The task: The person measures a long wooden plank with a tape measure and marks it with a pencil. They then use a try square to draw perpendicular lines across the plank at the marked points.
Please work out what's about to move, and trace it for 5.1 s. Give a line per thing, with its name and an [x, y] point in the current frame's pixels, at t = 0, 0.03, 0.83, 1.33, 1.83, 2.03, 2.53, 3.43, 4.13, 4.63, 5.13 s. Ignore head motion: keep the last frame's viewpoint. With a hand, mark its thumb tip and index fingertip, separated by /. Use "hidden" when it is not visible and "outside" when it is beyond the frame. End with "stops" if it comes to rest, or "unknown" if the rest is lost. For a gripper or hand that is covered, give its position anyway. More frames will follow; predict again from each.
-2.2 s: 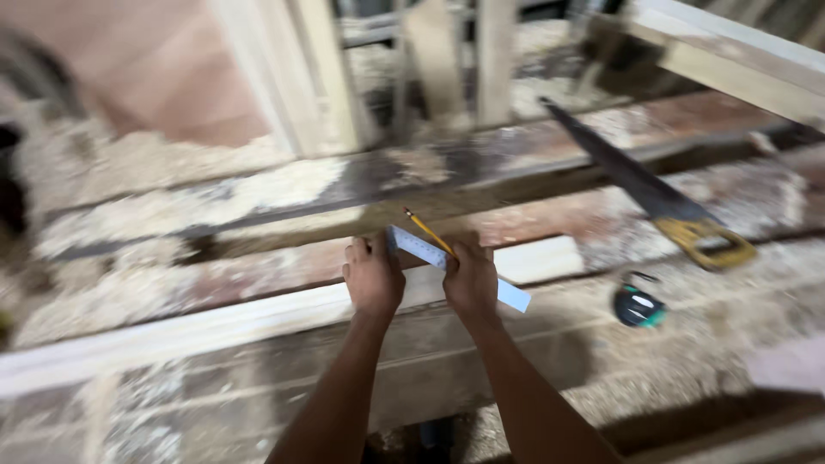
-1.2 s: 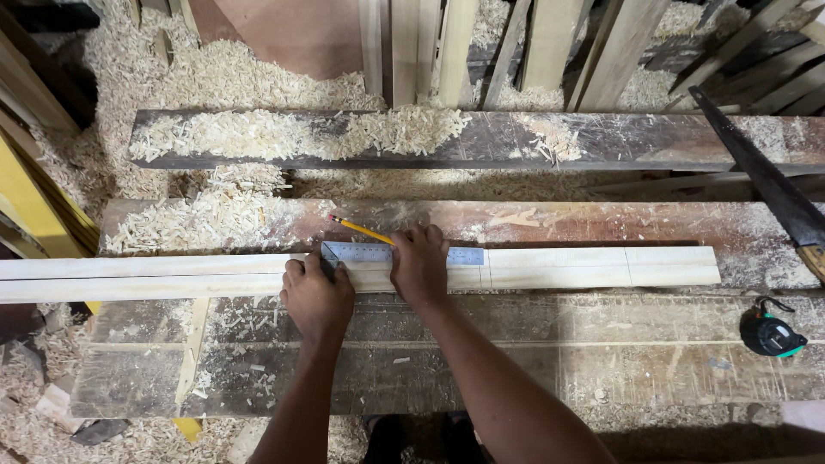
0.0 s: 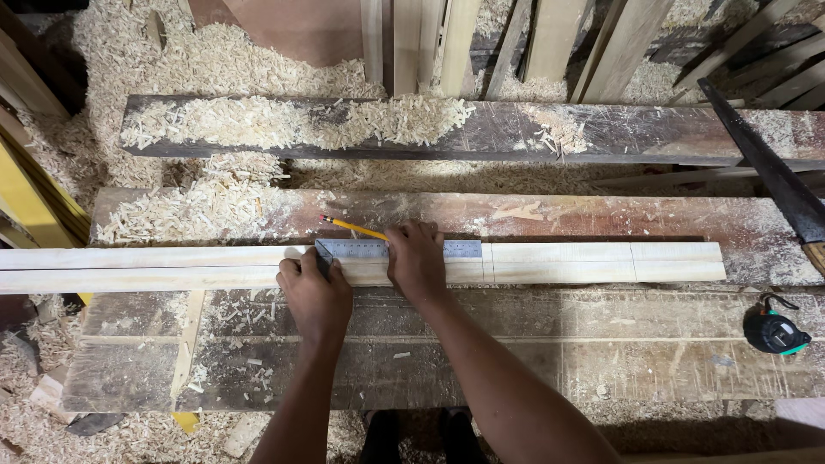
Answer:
yellow pencil: [360, 229] [360, 229] [381, 221] [436, 265] [440, 278] [441, 279] [443, 279] [442, 275] [427, 275] [411, 279] [372, 321]
metal try square: [384, 249] [384, 249] [385, 248] [383, 248] [387, 249] [387, 249] [388, 251] [387, 250] [389, 250] [390, 238] [379, 268]
left hand: [335, 266]/[310, 255] [336, 266]/[310, 256] [354, 257]/[335, 245] [356, 257]/[334, 246] [357, 257]/[335, 245] [358, 258]/[336, 246] [358, 258]/[336, 245] [357, 257]/[336, 244] [342, 264]/[320, 238] [335, 231]/[324, 214] [354, 238]/[363, 212]
right hand: [393, 245]/[387, 232] [392, 244]/[387, 233] [397, 237]/[397, 232] [401, 251]/[398, 245] [403, 268]/[407, 262] [404, 269]/[406, 267] [406, 269]/[408, 266] [404, 266]/[406, 265] [403, 252]/[400, 231] [406, 252]/[407, 226] [377, 301]/[390, 272]

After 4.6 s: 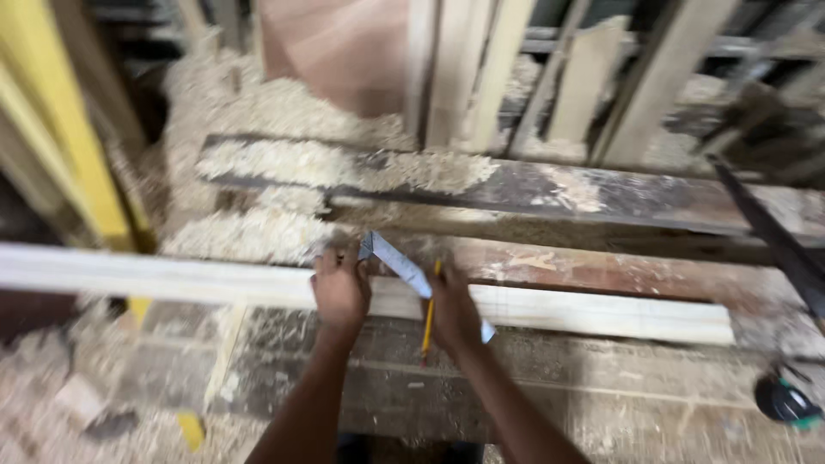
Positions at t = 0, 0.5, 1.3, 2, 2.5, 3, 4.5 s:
yellow pencil: [429, 314] [389, 351] [409, 363] [442, 324] [441, 349] [443, 324] [438, 350]
metal try square: [412, 275] [367, 289] [368, 320] [370, 325] stops
left hand: [364, 263]/[356, 247] [380, 271]/[390, 249] [401, 297]/[393, 263] stops
right hand: [427, 289]/[429, 266] [395, 333]/[410, 306] [398, 327]/[402, 312] [423, 301]/[425, 290] [421, 315]/[414, 314] [422, 302]/[421, 291] [420, 329]/[414, 321]

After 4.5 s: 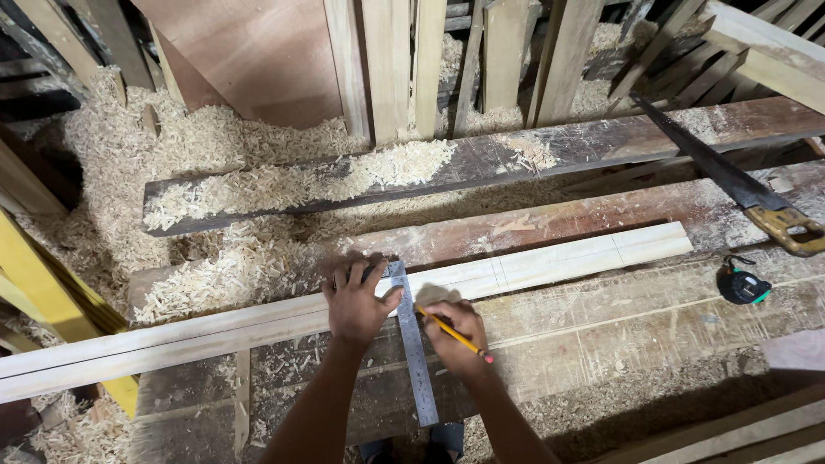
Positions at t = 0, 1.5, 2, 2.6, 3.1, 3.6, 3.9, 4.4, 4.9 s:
yellow pencil: [454, 334] [467, 290] [593, 286] [657, 279] [724, 281] [755, 287] [737, 255] [546, 229] [421, 255]
metal try square: [410, 333] [449, 297] [605, 303] [684, 296] stops
black and green tape measure: [742, 286] [742, 286] [742, 286] [742, 286] [733, 286] [757, 296] [725, 268] [540, 241] [396, 277]
left hand: [403, 294]/[382, 264] [425, 290]/[413, 259] [542, 314]/[532, 278] [611, 306]/[602, 269] [693, 306]/[691, 266] [724, 311]/[728, 278] [722, 281]/[713, 252] [557, 240]/[547, 232] [406, 277]/[403, 269]
right hand: [430, 319]/[423, 314] [460, 328]/[462, 308] [592, 314]/[602, 284] [661, 304]/[663, 278] [728, 305]/[729, 296] [744, 299]/[746, 279] [712, 265]/[705, 255] [537, 243]/[538, 241] [416, 276]/[415, 274]

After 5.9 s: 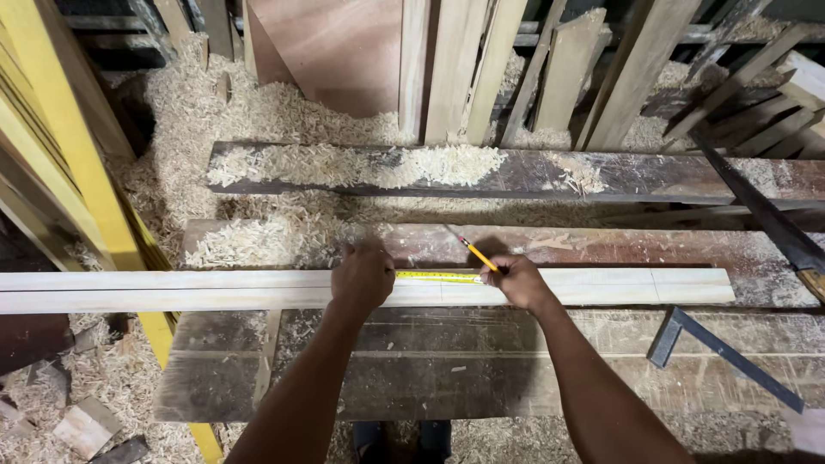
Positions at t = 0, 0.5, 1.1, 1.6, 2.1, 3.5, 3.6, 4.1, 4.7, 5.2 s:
yellow pencil: [481, 256] [493, 250] [473, 252] [487, 254] [518, 251] [520, 252] stops
black and green tape measure: [388, 272] [379, 268] [353, 266] [330, 269] [346, 268] [348, 269] [348, 269] [349, 269] [314, 269] [285, 271]
left hand: [388, 270]/[387, 269] [381, 266]/[383, 264] [353, 267]/[355, 266] [335, 270]/[337, 267] [347, 269]/[350, 270] [347, 269]/[351, 272] [346, 269]/[350, 273] [347, 269]/[351, 274] [317, 269]/[319, 268] [290, 271]/[290, 275]
right hand: [478, 277]/[476, 275] [492, 271]/[492, 272] [475, 273]/[474, 273] [491, 274]/[489, 272] [517, 272]/[516, 270] stops

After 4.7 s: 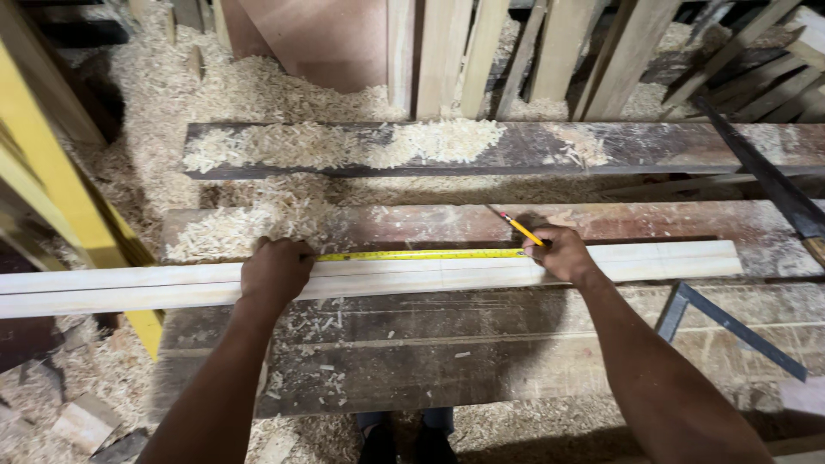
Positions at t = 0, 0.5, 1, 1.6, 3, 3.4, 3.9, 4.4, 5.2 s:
yellow pencil: [525, 231] [527, 232] [527, 231] [529, 231] [378, 276] [368, 286] [359, 292] [362, 290] [365, 285]
black and green tape measure: [307, 258] [275, 261] stops
left hand: [310, 257]/[312, 255] [282, 260]/[282, 263] [282, 266]/[278, 267] [284, 265]/[280, 265] [286, 271]/[286, 274] stops
right hand: [522, 251]/[520, 247] [523, 253]/[519, 246] [522, 251]/[519, 246] [524, 251]/[520, 247] [339, 275]/[341, 272] [320, 276]/[327, 276] stops

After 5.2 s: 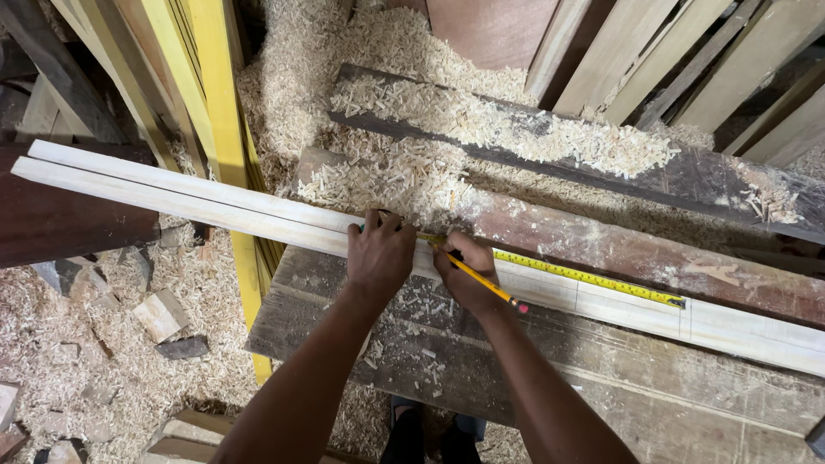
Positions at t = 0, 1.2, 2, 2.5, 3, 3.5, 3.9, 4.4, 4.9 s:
yellow pencil: [482, 280] [655, 362] outside outside outside [754, 384] [545, 316] [398, 289] [385, 298]
metal try square: [819, 438] [819, 438] [819, 438] [822, 420] outside [744, 328] [554, 268] [427, 268] [415, 281]
black and green tape measure: [405, 233] [603, 296] outside outside stops
left hand: [406, 240]/[403, 244] [601, 297]/[593, 290] outside [789, 404]/[789, 367] outside [737, 315]/[729, 289] [531, 245]/[547, 211] [402, 224]/[419, 198] [422, 244]/[425, 212]
right hand: [434, 251]/[441, 259] [650, 318]/[652, 313] outside outside outside [780, 363]/[785, 342] [573, 295]/[583, 277] [417, 277]/[435, 257] [399, 284]/[421, 269]

